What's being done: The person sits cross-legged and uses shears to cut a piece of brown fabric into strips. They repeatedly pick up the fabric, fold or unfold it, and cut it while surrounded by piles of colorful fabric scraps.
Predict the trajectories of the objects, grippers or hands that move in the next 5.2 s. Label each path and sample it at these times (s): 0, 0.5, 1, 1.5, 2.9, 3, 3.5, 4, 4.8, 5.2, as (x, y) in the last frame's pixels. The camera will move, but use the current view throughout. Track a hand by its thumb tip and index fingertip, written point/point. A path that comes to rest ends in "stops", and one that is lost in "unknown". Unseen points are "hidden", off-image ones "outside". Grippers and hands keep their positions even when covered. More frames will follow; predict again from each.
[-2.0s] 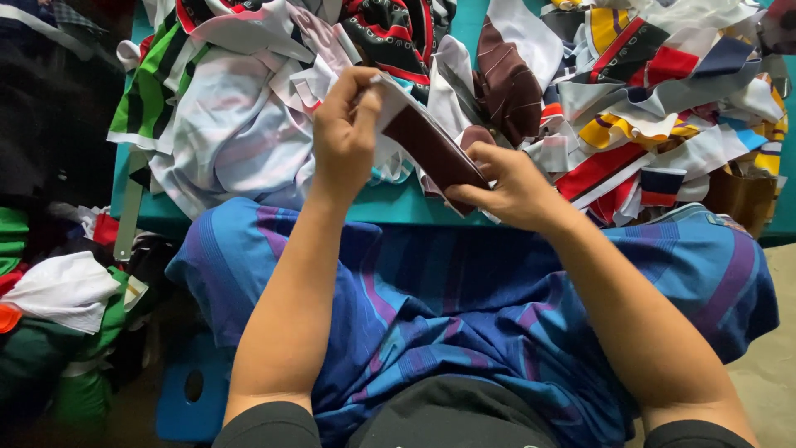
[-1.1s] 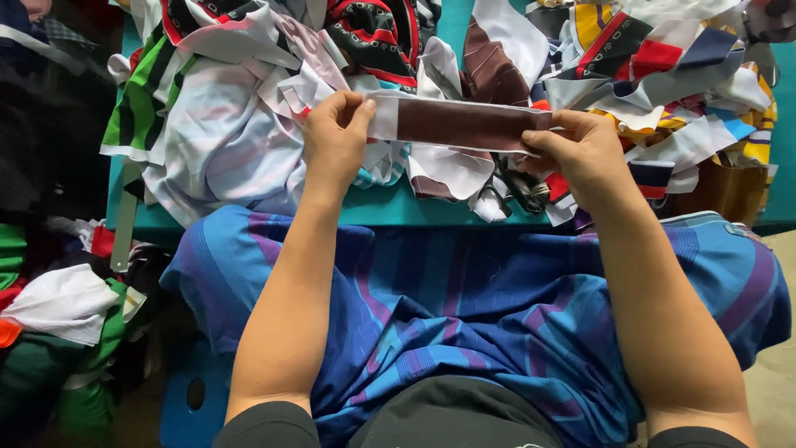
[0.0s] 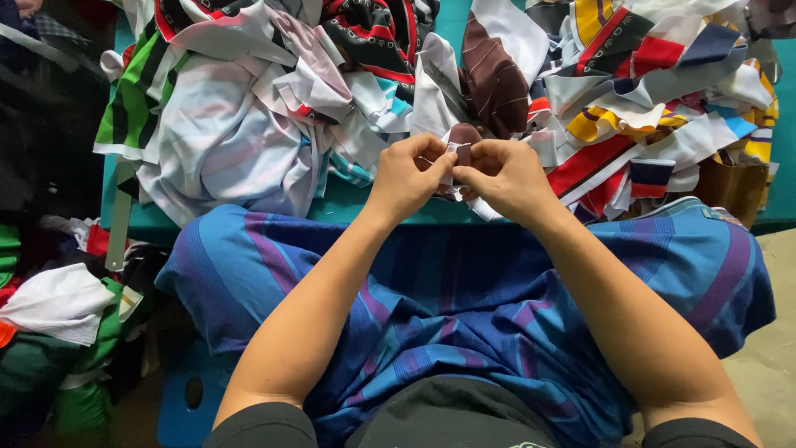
brown fabric strip with white edges: (455, 159) (453, 168) (451, 168) (445, 164) (450, 159) (449, 156) (454, 161) (456, 131) (450, 156) (452, 144)
left hand: (453, 152)/(450, 155) (459, 146)/(459, 160) (459, 159)/(452, 153) (437, 153)/(439, 151) (441, 144)/(435, 136) (447, 152)/(442, 144) (466, 168)/(455, 155) (445, 131)/(430, 120) (442, 158)/(448, 158) (448, 149)/(450, 143)
right hand: (448, 170)/(454, 163) (452, 165)/(452, 160) (453, 167)/(447, 154) (452, 160)/(449, 145) (444, 165)/(441, 166) (445, 161)/(438, 165) (463, 131)/(456, 164) (468, 129)/(455, 125) (456, 155)/(456, 148) (463, 146)/(456, 129)

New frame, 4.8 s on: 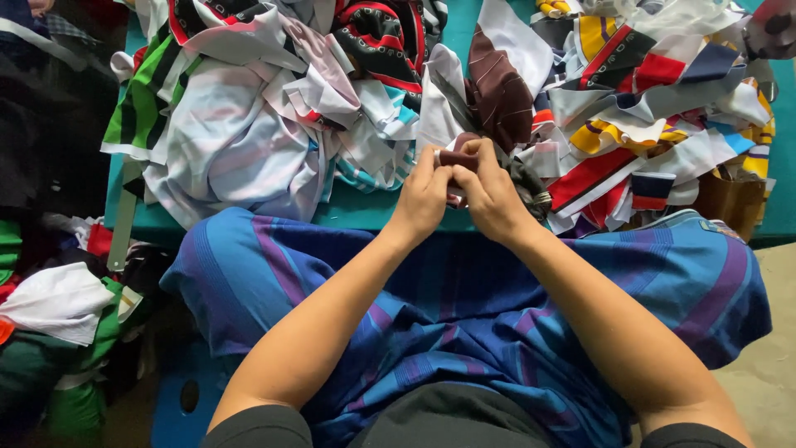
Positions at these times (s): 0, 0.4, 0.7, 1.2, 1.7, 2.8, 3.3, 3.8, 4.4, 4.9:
brown fabric strip with white edges: (456, 164) (459, 152) (458, 152) (457, 158) (472, 152) hidden hidden hidden hidden hidden
brown pinstriped fabric piece: (491, 87) (491, 87) (491, 87) (491, 87) (491, 87) (491, 87) (495, 96) (488, 94) (481, 102) (484, 115)
large black shears: (500, 152) (500, 152) (500, 152) (500, 152) (500, 152) (500, 152) (500, 152) (500, 152) (487, 142) (584, 105)
left hand: (449, 166)/(455, 166) (455, 157)/(458, 151) (457, 159)/(457, 145) (455, 148)/(460, 144) (470, 161)/(467, 142) (466, 217)/(477, 186) (462, 206)/(466, 205) (439, 170)/(448, 171) (414, 200)/(425, 205) (393, 224)/(415, 236)
right hand: (462, 163)/(462, 156) (471, 155)/(464, 138) (470, 160)/(462, 135) (485, 157)/(458, 137) (476, 164)/(474, 153) (682, 40)/(692, 40) unknown

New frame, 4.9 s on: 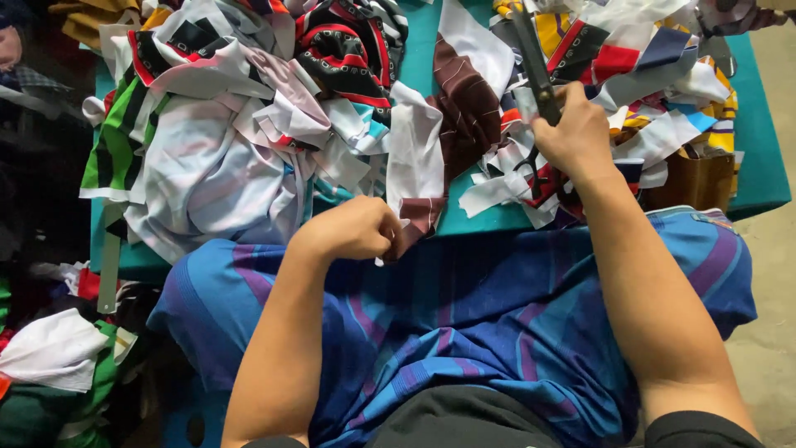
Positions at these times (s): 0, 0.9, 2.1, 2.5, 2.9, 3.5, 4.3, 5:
brown pinstriped fabric piece: (448, 124) (460, 126) (422, 175) (486, 122) (505, 139) (470, 150) (406, 137) (395, 158)
large black shears: (547, 102) (546, 124) stops
left hand: (374, 239)/(398, 248) (467, 202)/(458, 192) (385, 195)/(373, 190) (364, 150)/(352, 128) (362, 197)/(359, 194) (349, 145)/(356, 139) (353, 175)/(358, 172) (348, 69)/(349, 67)
right hand: (538, 121)/(552, 99) (464, 169)/(456, 157) (462, 128)/(461, 132) (653, 36)/(643, 24) (656, 34)/(645, 35) (612, 47)/(599, 38) (539, 126)/(528, 123) (472, 285)/(456, 284)

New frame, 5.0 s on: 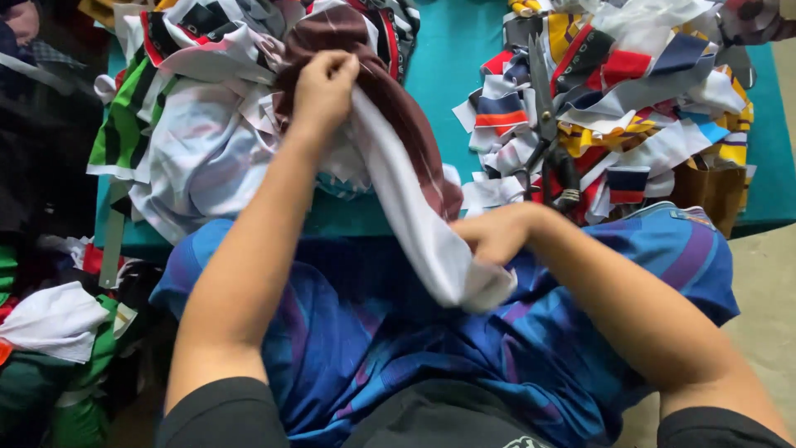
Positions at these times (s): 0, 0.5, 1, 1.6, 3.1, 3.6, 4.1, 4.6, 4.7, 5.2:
brown pinstriped fabric piece: (396, 149) (447, 184) (452, 97) (441, 112) (455, 120) (465, 120) (471, 124) (481, 104) (483, 103) (455, 103)
large black shears: (547, 127) (547, 127) (547, 127) (547, 127) (544, 112) (552, 105) (544, 108) (554, 109) (565, 103) (506, 143)
left hand: (353, 57)/(355, 55) (459, 143)/(439, 110) unknown
right hand: (465, 281)/(449, 279) (454, 312)/(435, 302) (442, 194)/(437, 184) (501, 175)/(502, 155) (523, 158)/(535, 143) (553, 114)/(556, 103) (531, 138)/(559, 116) (541, 141)/(564, 112) (551, 142)/(582, 88) (486, 155)/(496, 119)

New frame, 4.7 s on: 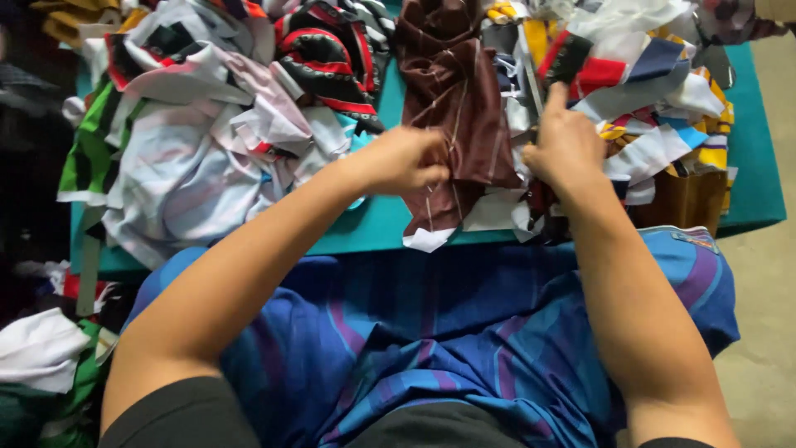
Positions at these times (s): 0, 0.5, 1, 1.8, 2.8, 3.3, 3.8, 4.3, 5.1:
brown pinstriped fabric piece: (458, 118) (441, 114) stops
large black shears: (542, 115) (481, 162) (453, 156) (374, 236) (359, 239) (364, 243) (370, 238) (378, 240) (446, 210)
left hand: (448, 172)/(442, 156) (450, 254)/(436, 222) (451, 248)/(426, 237) (352, 170)/(386, 189) (338, 170)/(355, 204) (348, 172)/(361, 207) (366, 174)/(379, 203) (373, 173)/(385, 202) (462, 116)/(458, 142)
right hand: (532, 152)/(560, 96) (462, 172)/(471, 136) (438, 160)/(449, 135) (380, 243)/(373, 231) (412, 347)/(409, 333) (476, 334)/(446, 311) (553, 250)/(578, 232) (508, 192)/(482, 155) (445, 266)/(448, 192)

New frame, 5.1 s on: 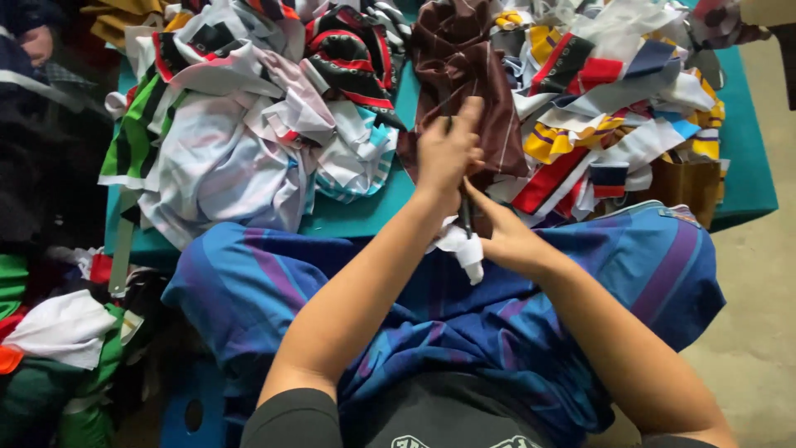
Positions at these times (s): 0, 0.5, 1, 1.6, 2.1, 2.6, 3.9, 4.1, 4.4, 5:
brown pinstriped fabric piece: (463, 87) (463, 87) (463, 87) (461, 119) (461, 90) (454, 98) (461, 94) (458, 86) (464, 88) (476, 105)
large black shears: (463, 187) (538, 130) (586, 113) (526, 114) (607, 79) (484, 111) (522, 77) (519, 80) (551, 79) (553, 95)
left hand: (478, 102)/(473, 128) (544, 159)/(531, 121) (312, 50)/(297, 38) (436, 158)/(421, 142) (431, 134)/(420, 115) (425, 159)/(400, 151) (422, 168)/(448, 152) (423, 163)/(441, 145) (438, 168)/(446, 142) (445, 183)/(478, 185)
right hand: (461, 240)/(464, 174) (502, 199)/(507, 165) (553, 161)/(557, 137) (515, 153)/(532, 131) (574, 109)/(596, 94) (477, 163)/(492, 138) (506, 131)/(525, 99) (505, 134)/(519, 104) (536, 127)/(548, 102) (546, 134)/(538, 116)

